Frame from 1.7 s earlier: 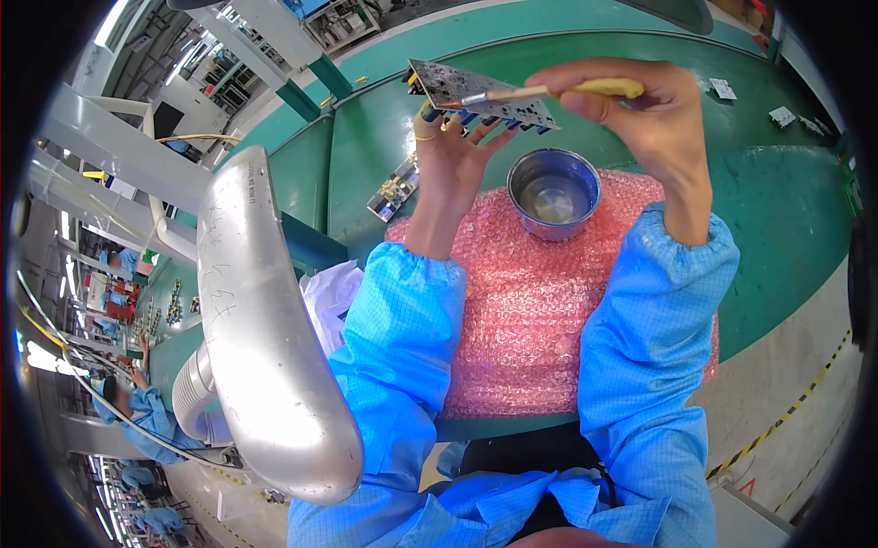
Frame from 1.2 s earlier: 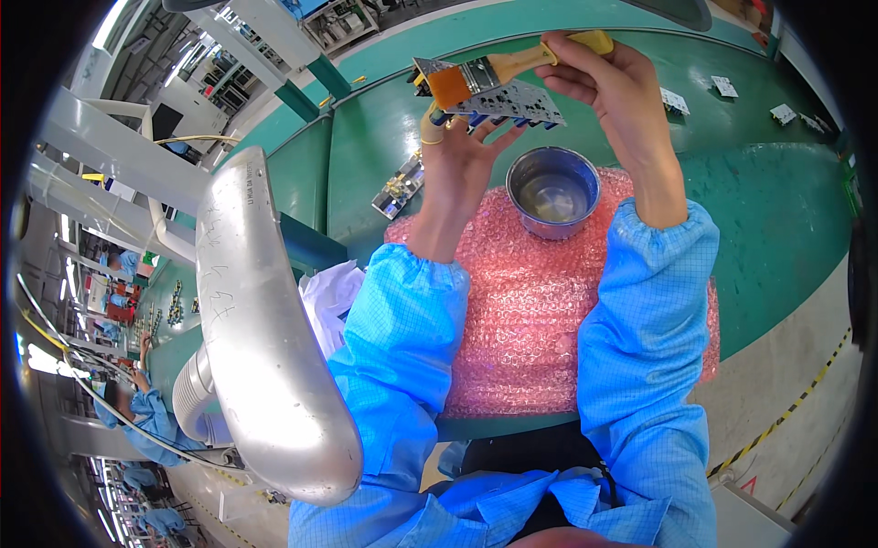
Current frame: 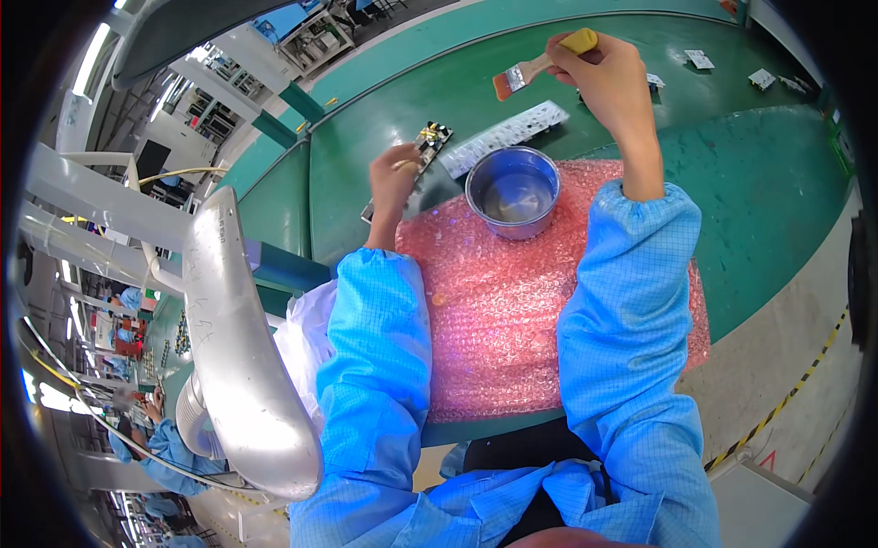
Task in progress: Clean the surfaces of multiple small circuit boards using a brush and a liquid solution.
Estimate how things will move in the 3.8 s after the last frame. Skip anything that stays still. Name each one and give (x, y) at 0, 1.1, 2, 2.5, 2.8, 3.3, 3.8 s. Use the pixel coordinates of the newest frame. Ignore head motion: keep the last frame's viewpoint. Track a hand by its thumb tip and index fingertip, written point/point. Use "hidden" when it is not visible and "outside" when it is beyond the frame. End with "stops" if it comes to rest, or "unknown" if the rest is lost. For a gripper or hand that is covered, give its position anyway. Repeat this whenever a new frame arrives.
yellow-handled paintbrush: (543, 63) (522, 72) (521, 80) (518, 148) (523, 157) (538, 124) (530, 108)
long white circuit board: (412, 167) (417, 162) (366, 203) (370, 200) (374, 196) (393, 133) (411, 133)
left hand: (411, 162)/(415, 148) (417, 176)/(397, 175) (392, 191)/(369, 186) (402, 193)/(378, 179) (404, 189)/(383, 175) (369, 129)/(380, 119) (374, 126)/(395, 121)
right hand: (554, 49)/(556, 46) (530, 55)/(534, 52) (531, 63)/(535, 57) (519, 136)/(520, 132) (520, 151)/(517, 145) (537, 101)/(540, 94) (533, 83)/(535, 81)

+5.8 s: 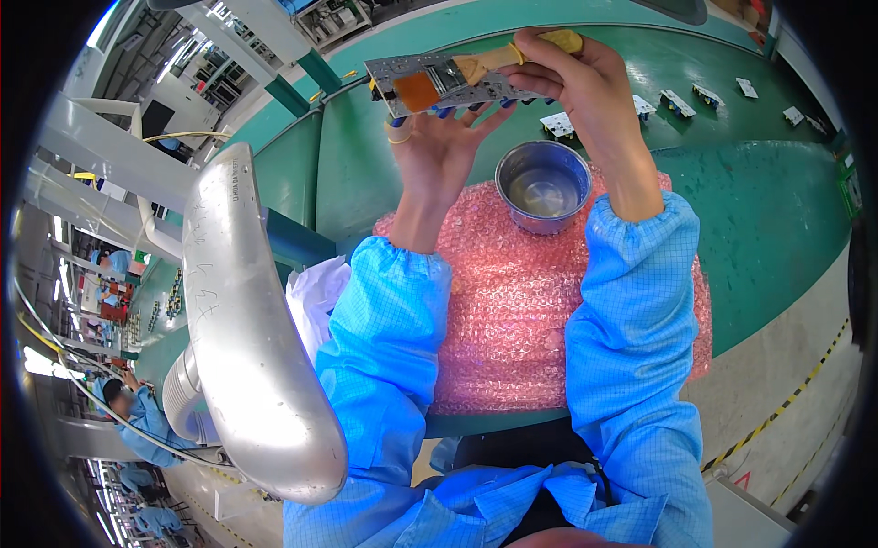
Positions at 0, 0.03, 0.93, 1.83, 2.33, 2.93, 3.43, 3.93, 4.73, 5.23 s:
yellow-handled paintbrush: (488, 63) (491, 62) (608, 65) (601, 44) (492, 43) (593, 44) (600, 48) (610, 52) (575, 60) (574, 67)
long white circuit board: (460, 79) (459, 79) (450, 75) (436, 77) (472, 89) (451, 84) (451, 85) (440, 80) (440, 71) (416, 65)
left hand: (399, 99)/(443, 61) (397, 99)/(442, 61) (388, 94)/(423, 60) (361, 97)/(410, 58) (413, 92)/(465, 62) (378, 92)/(433, 54) (368, 93)/(433, 54) (350, 97)/(423, 50) (359, 91)/(410, 55) (363, 89)/(409, 58)
right hand: (530, 37)/(514, 33) (532, 38)/(517, 34) (619, 49)/(616, 48) (631, 37)/(626, 31) (541, 28)/(530, 23) (627, 37)/(621, 33) (636, 38)/(629, 34) (644, 42)/(638, 38) (590, 67)/(582, 53) (577, 68)/(568, 52)

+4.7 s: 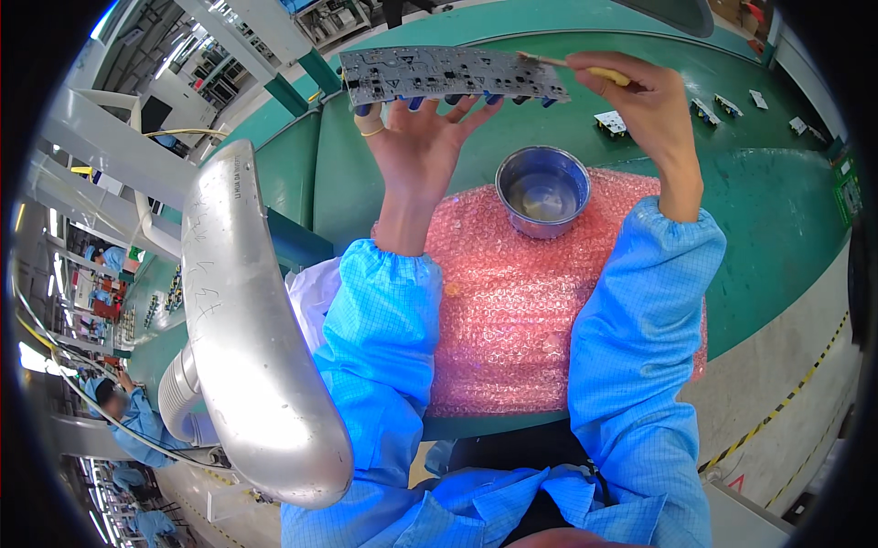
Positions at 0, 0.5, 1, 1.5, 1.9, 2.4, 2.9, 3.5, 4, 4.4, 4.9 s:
yellow-handled paintbrush: (576, 66) (576, 73) (550, 48) (518, 68) (515, 73) (531, 74) (530, 56) (520, 74) (524, 83) (607, 179) hidden
long white circuit board: (454, 73) (441, 73) (469, 80) (470, 83) (470, 85) (466, 82) (482, 89) (443, 112) (505, 129) stops
left hand: (360, 91)/(411, 57) (364, 89)/(410, 60) (386, 88)/(428, 68) (397, 86)/(438, 69) (401, 89)/(441, 72) (407, 88)/(446, 72) (421, 91)/(460, 77) (389, 114)/(414, 107) (400, 155)/(405, 143) stops
right hand: (591, 74)/(583, 59) (579, 74)/(570, 58) (552, 68)/(547, 49) (539, 77)/(533, 55) (538, 80)/(527, 57) (545, 79)/(533, 52) (544, 77)/(536, 49) (544, 74)/(538, 53) (538, 80)/(534, 64) (577, 162)/(573, 144) unknown

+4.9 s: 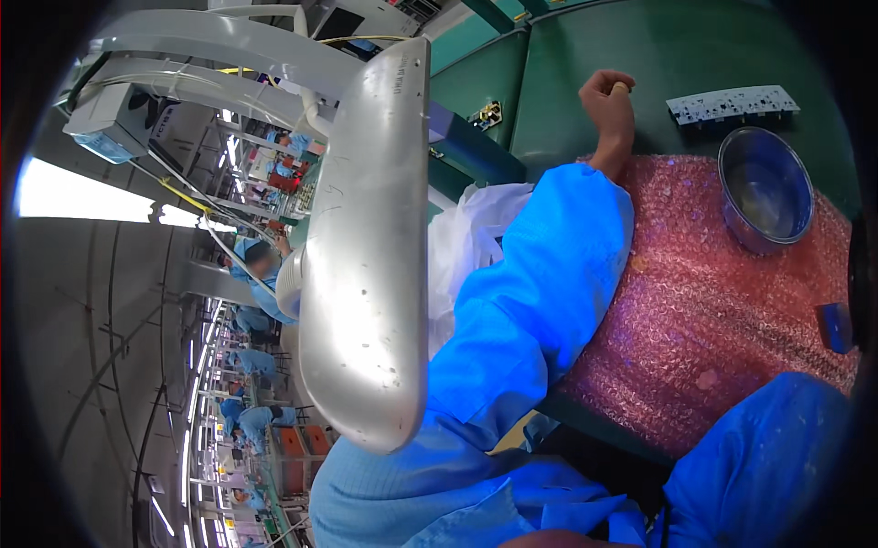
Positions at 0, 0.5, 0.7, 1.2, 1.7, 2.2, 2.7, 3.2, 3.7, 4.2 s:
yellow-handled paintbrush: hidden hidden hidden hidden hidden hidden hidden (715, 215) (509, 200) (338, 234)
left hand: (618, 83)/(627, 80) (605, 82)/(616, 78) (602, 83)/(613, 78) (598, 82)/(608, 78) (590, 83)/(601, 79) (585, 86)/(595, 82) (584, 84)/(586, 81) (545, 66)/(541, 66) (424, 148)/(405, 143) (375, 186)/(373, 182)

